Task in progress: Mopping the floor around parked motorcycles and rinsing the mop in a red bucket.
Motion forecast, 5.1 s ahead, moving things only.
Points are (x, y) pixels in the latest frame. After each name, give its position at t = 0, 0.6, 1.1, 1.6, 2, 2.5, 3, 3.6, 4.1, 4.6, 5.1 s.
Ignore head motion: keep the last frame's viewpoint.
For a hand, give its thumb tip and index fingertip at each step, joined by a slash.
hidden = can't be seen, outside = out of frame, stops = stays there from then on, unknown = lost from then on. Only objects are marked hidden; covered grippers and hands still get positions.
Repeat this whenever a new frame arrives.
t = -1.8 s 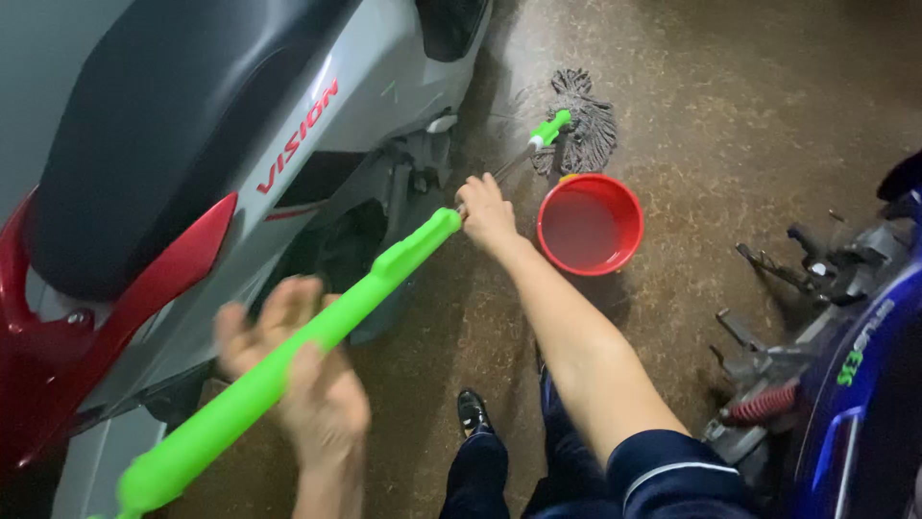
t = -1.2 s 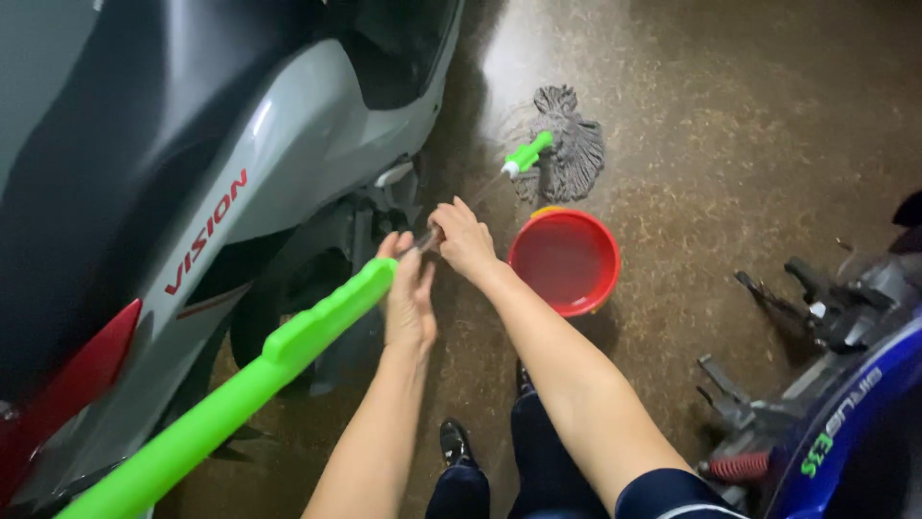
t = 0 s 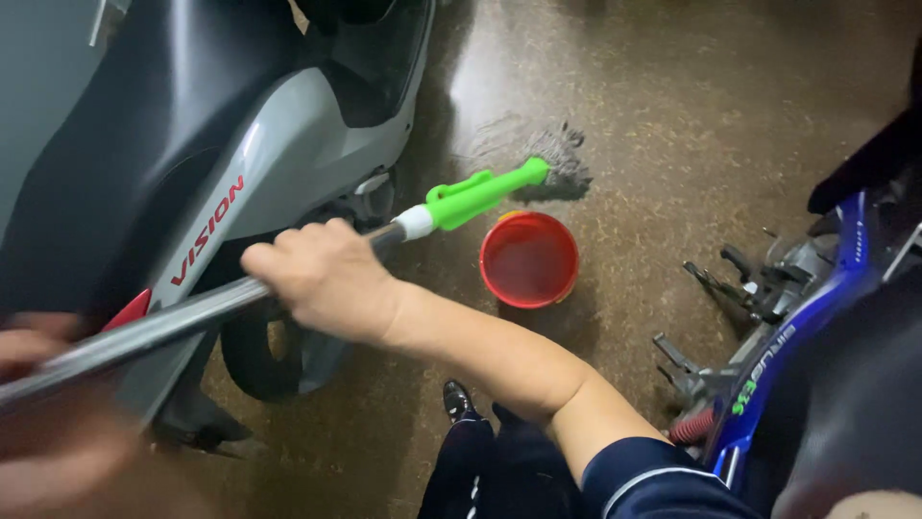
green-handled mop with gray string head: (382, 238) (398, 297) (434, 316) (460, 294) (474, 290) (501, 312) (506, 318) (495, 308) (497, 272) (499, 271) (499, 284)
left hand: (82, 317)/(144, 324) (261, 321)/(274, 333) (393, 339)/(422, 335) (445, 296)/(433, 288) (458, 301)/(445, 312) (489, 315)/(483, 332) (512, 301)/(501, 300) (486, 320)/(485, 315) (498, 286)/(491, 296) (501, 245)/(492, 256) (479, 339)/(468, 340)
right hand: (272, 280)/(265, 273) (370, 301)/(371, 296) (419, 328)/(421, 321) (433, 323)/(435, 317) (468, 321)/(465, 301) (495, 320)/(495, 307) (506, 322)/(501, 313) (536, 263)/(541, 258) (537, 225)/(559, 208) (531, 231)/(547, 213) (525, 241)/(548, 212)

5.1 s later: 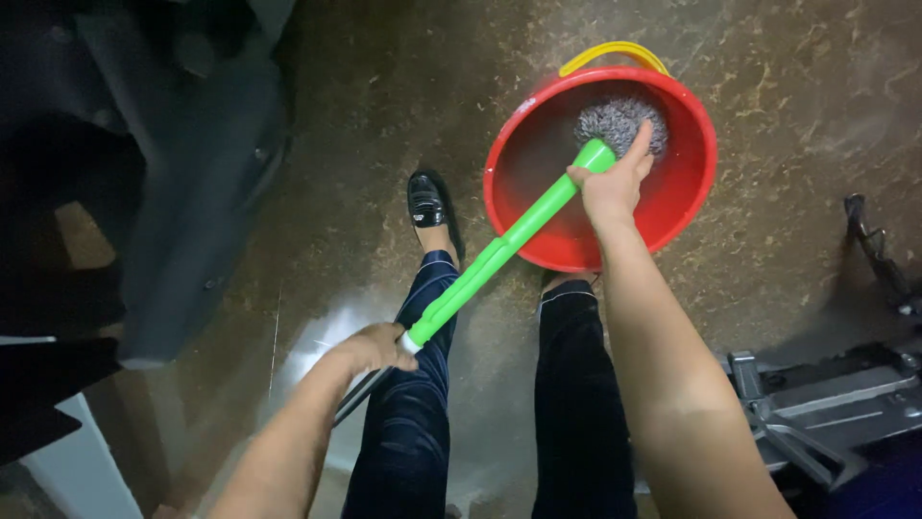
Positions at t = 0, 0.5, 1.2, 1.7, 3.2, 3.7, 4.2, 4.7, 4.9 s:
green-handled mop with gray string head: (480, 271) (488, 274) (489, 279) (492, 283) (490, 280) (489, 289) (493, 288) (494, 292) (490, 302)
left hand: (413, 378)/(404, 342) (424, 360)/(416, 347) (425, 372)/(405, 349) (436, 369)/(437, 364) (435, 371)/(412, 346) (427, 385)/(402, 356) (432, 383)/(411, 368) (430, 385)/(414, 361) (450, 386)/(445, 366)
right hand: (569, 175)/(652, 122) (573, 178)/(653, 123) (576, 180)/(652, 125) (573, 179)/(648, 123) (568, 185)/(642, 132) (565, 190)/(640, 138) (567, 194)/(643, 146) (553, 192)/(620, 188) (539, 204)/(611, 197)

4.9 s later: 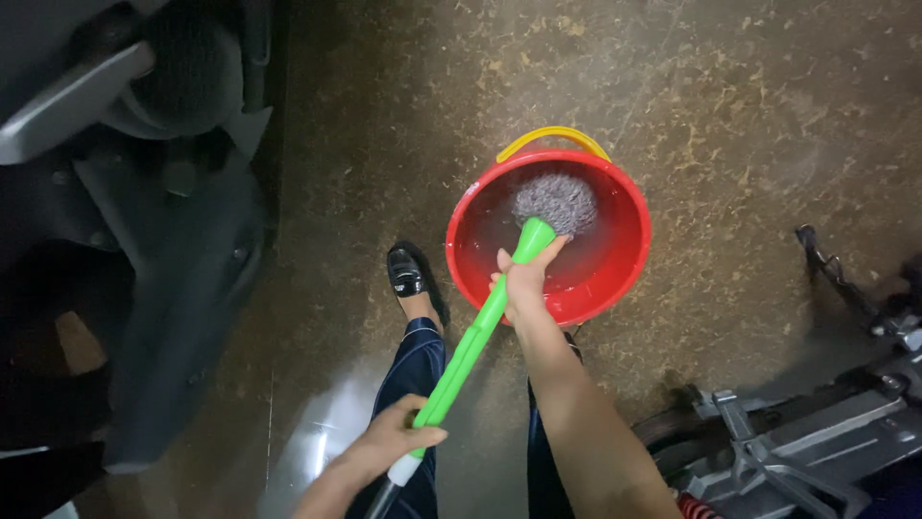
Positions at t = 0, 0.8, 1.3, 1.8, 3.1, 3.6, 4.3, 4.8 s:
green-handled mop with gray string head: (468, 350) (470, 350) (463, 338) (521, 285) (500, 327) (497, 321) (490, 326) (492, 339)
left hand: (439, 436)/(434, 416) (425, 460)/(442, 433) (420, 422)/(412, 395) (535, 182)/(539, 199) (488, 202)/(518, 202) (498, 191)/(525, 196) (501, 204)/(511, 206) (514, 238)/(510, 244)
right hand: (502, 255)/(566, 240) (523, 257)/(577, 233) (525, 223)/(564, 188) (565, 201)/(557, 203) (528, 197)/(537, 182) (527, 192)/(556, 181) (547, 183)/(530, 194) (539, 211)/(533, 211)

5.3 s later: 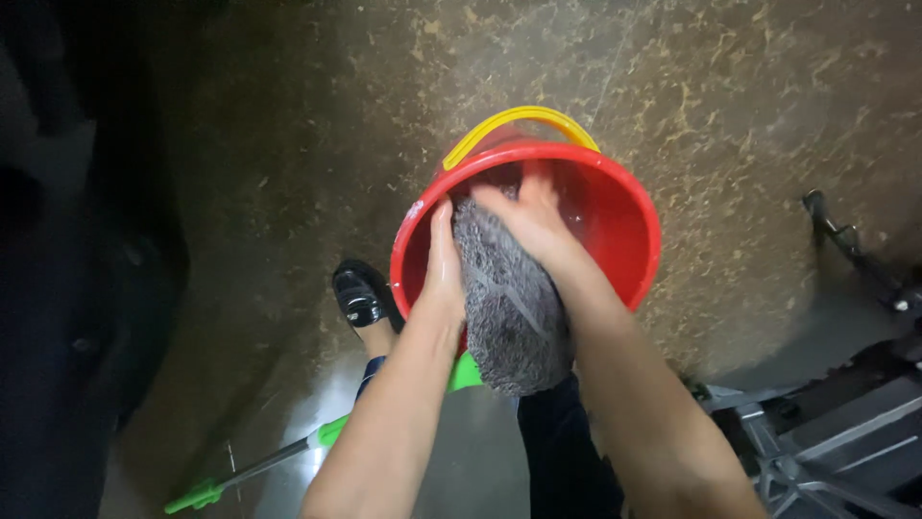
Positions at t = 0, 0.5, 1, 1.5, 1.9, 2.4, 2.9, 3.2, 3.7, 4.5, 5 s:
green-handled mop with gray string head: (462, 373) (459, 377) (469, 375) (461, 369) (459, 380) (451, 387) (438, 367) (428, 358) (439, 353) (430, 358) (441, 352)
left hand: (444, 199)/(495, 198) (468, 209)/(481, 222) (532, 292)/(477, 224) (482, 236)/(497, 216) (454, 200)/(481, 206) (476, 209)/(473, 208) (476, 275)/(456, 221) (464, 253)/(455, 214) (486, 231)/(484, 239) (434, 209)/(456, 207) (457, 226)/(453, 228)
right hand: (477, 188)/(528, 144) (487, 193)/(487, 202) (538, 214)/(521, 219) (475, 249)/(498, 224) (454, 290)/(471, 202) (511, 188)/(499, 201) (565, 281)/(573, 260) (532, 305)/(562, 275) (507, 241)/(507, 226) (446, 219)/(463, 211) (458, 214)/(480, 208)

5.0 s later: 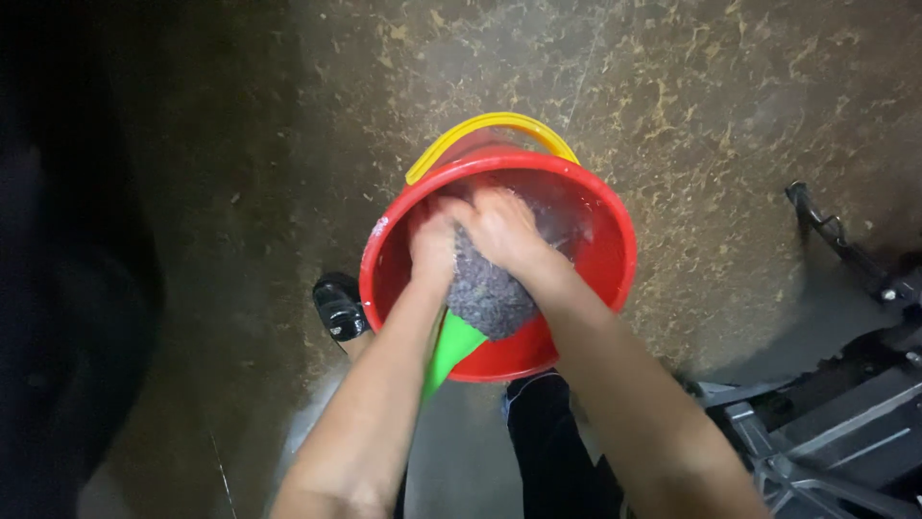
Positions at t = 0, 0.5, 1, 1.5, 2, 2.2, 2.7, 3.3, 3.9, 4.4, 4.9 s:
green-handled mop with gray string head: (449, 349) (459, 347) (460, 370) (462, 367) (465, 356) (461, 354) (464, 369) (465, 359) (461, 372) (457, 359) (458, 349)
left hand: (453, 222)/(450, 224) (488, 233)/(442, 205) (456, 191)/(480, 187) (460, 217)/(452, 204) (464, 243)/(468, 242) (442, 232)/(459, 228) (450, 234)/(448, 230) (465, 240)/(469, 247) (448, 219)/(460, 224) (485, 250)/(475, 233) (476, 237)/(475, 243)
right hand: (450, 208)/(473, 200) (512, 174)/(500, 179) (461, 249)/(478, 191) (469, 203)/(475, 191) (484, 218)/(474, 210) (454, 284)/(447, 239) (456, 239)/(461, 206) (481, 244)/(478, 229) (463, 221)/(472, 206) (485, 185)/(474, 175) (558, 233)/(540, 217)

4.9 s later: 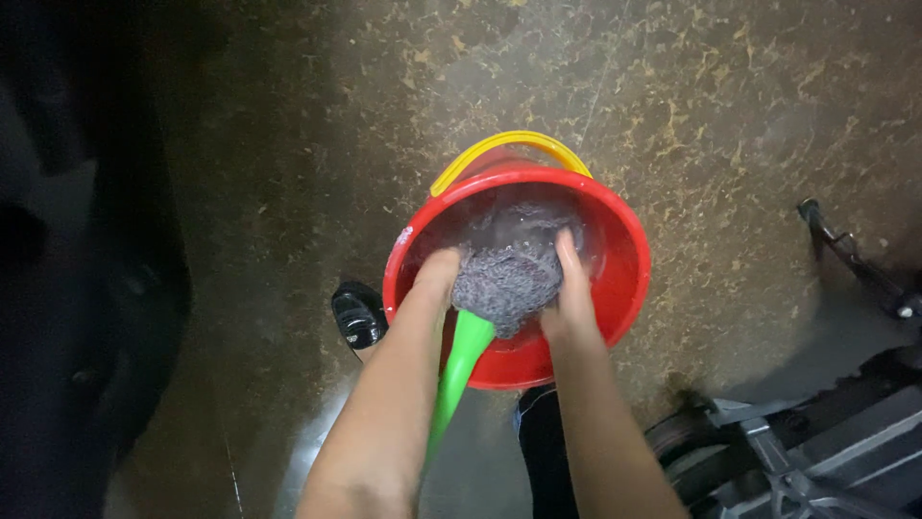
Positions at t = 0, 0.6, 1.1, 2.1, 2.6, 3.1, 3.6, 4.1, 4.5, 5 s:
green-handled mop with gray string head: (465, 350) (455, 356) (460, 351) (454, 361) (456, 354) (462, 354) (457, 373) (462, 358) stops
left hand: (487, 243)/(486, 250) (476, 210)/(487, 211) (463, 196)/(473, 199) (476, 187)/(490, 199) (476, 191)/(475, 182) (475, 203)/(491, 207) (484, 214)/(484, 223) (519, 249)/(472, 216) (474, 248)/(477, 252) (449, 224)/(467, 221)
right hand: (569, 239)/(551, 224) (467, 268)/(496, 205) (477, 213)/(486, 195) (474, 249)/(498, 205) (493, 195)/(486, 193) (491, 216)/(490, 197) (498, 211)/(505, 196) (510, 190)/(497, 191) (547, 232)/(562, 221) (465, 284)/(482, 235)

